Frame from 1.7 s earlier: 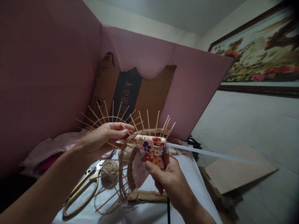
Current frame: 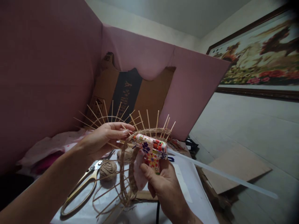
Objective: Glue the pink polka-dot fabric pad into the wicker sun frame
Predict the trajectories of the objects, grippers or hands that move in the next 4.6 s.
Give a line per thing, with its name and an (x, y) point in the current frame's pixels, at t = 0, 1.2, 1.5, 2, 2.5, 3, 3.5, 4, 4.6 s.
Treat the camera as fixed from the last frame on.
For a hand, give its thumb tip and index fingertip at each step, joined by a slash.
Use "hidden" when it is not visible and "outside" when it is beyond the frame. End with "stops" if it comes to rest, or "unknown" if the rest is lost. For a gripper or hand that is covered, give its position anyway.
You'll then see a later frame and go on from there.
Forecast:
wicker sun frame with pink polka-dot pad: (136, 162) (136, 162) (136, 160) (135, 148) (141, 155) (148, 160) (149, 158) (147, 164) (139, 162)
floral hot glue gun: (153, 153) (158, 150) (159, 150) (184, 161) (173, 180) (177, 180) (182, 180) stops
left hand: (131, 134)/(135, 130) (130, 134)/(133, 129) (129, 132)/(132, 128) (123, 127)/(127, 121) (128, 130)/(131, 125) (134, 132)/(137, 129) (133, 131)/(137, 130) (137, 133)/(140, 134) (138, 132)/(140, 136)

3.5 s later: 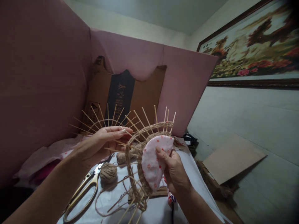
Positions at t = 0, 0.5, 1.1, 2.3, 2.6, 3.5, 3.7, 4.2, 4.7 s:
wicker sun frame with pink polka-dot pad: (146, 157) (144, 164) (136, 162) (142, 165) (139, 165) (142, 162) (138, 148) (144, 150) (145, 150)
left hand: (128, 132)/(132, 131) (133, 134)/(135, 135) (133, 133)/(136, 137) (131, 135)/(134, 138) (132, 134)/(135, 138) (129, 133)/(132, 135) (121, 126)/(125, 126) (125, 124)/(133, 129) (128, 135)/(132, 130)
right hand: (157, 146)/(154, 146) (146, 157)/(144, 144) (137, 158)/(136, 142) (145, 151)/(140, 141) (139, 155)/(134, 143) (149, 148)/(145, 133) (170, 144)/(170, 139) (156, 150)/(154, 150) (155, 150)/(153, 149)

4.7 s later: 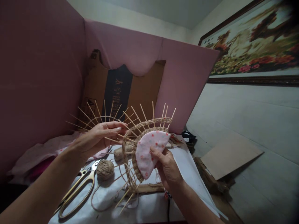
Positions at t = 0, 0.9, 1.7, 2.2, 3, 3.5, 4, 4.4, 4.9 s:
wicker sun frame with pink polka-dot pad: (141, 147) (136, 156) (130, 165) (129, 166) (128, 167) (128, 166) (130, 161) (128, 164) (128, 164)
floral hot glue gun: (167, 195) (167, 195) (167, 195) (167, 195) (167, 195) (167, 195) (167, 195) (167, 174) (175, 168)
left hand: (123, 132)/(128, 127) (121, 133)/(126, 127) (112, 123)/(128, 128) (120, 130)/(128, 128) (120, 132)/(127, 128) (121, 133)/(127, 130) (123, 132)/(127, 131) (121, 131)/(127, 132) (120, 134)/(126, 131)
right hand: (151, 147)/(150, 146) (146, 154)/(144, 153) (140, 167)/(140, 167) (140, 168)/(139, 168) (139, 165)/(138, 167) (158, 153)/(157, 150) (179, 179)/(179, 173) (166, 182)/(169, 178) (173, 175)/(178, 174)

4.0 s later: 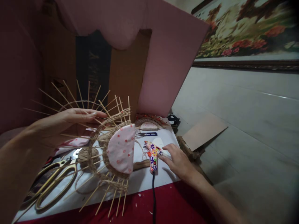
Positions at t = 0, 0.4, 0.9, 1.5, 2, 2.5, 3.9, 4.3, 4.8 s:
wicker sun frame with pink polka-dot pad: (112, 147) (110, 149) (109, 150) (109, 153) (109, 154) (107, 155) stops
floral hot glue gun: (153, 154) (152, 153) (159, 147) (141, 140) (129, 136) (126, 134) (126, 134) (127, 133) (126, 131)
right hand: (162, 156)/(162, 151) (151, 160)/(154, 156) (156, 153)/(161, 152) (132, 153)/(133, 152) (120, 145)/(121, 141) (118, 144)/(120, 140) (117, 143)/(119, 140) (117, 142)/(120, 141) (118, 140)/(121, 138)

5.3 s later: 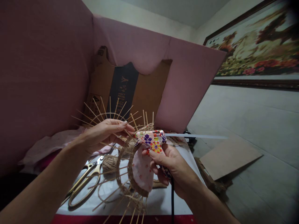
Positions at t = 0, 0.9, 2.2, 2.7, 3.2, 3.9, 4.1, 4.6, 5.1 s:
wicker sun frame with pink polka-dot pad: (134, 164) (135, 165) (135, 164) (136, 163) (136, 158) (136, 164) (134, 165) (132, 164) (131, 169)
floral hot glue gun: (154, 142) (155, 142) (161, 143) (189, 143) (181, 162) (184, 165) (181, 172) (179, 171) (179, 179)
right hand: (149, 150)/(146, 151) (149, 152)/(152, 151) (155, 150)/(149, 151) (182, 152)/(177, 149) (175, 163)/(173, 163) (181, 172)/(180, 165) (179, 173)/(179, 165) (177, 174)/(182, 186) (146, 142)/(146, 145)

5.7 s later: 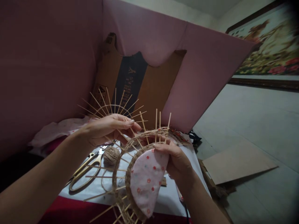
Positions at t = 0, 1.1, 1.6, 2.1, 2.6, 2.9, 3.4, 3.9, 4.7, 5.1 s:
right hand: (154, 146)/(150, 135) (154, 145)/(147, 134) (154, 144)/(148, 134) (154, 146)/(149, 138) (153, 145)/(149, 137) (153, 145)/(150, 137) (153, 146)/(148, 137) (151, 146)/(143, 135) (151, 146)/(145, 133) (151, 146)/(146, 135)

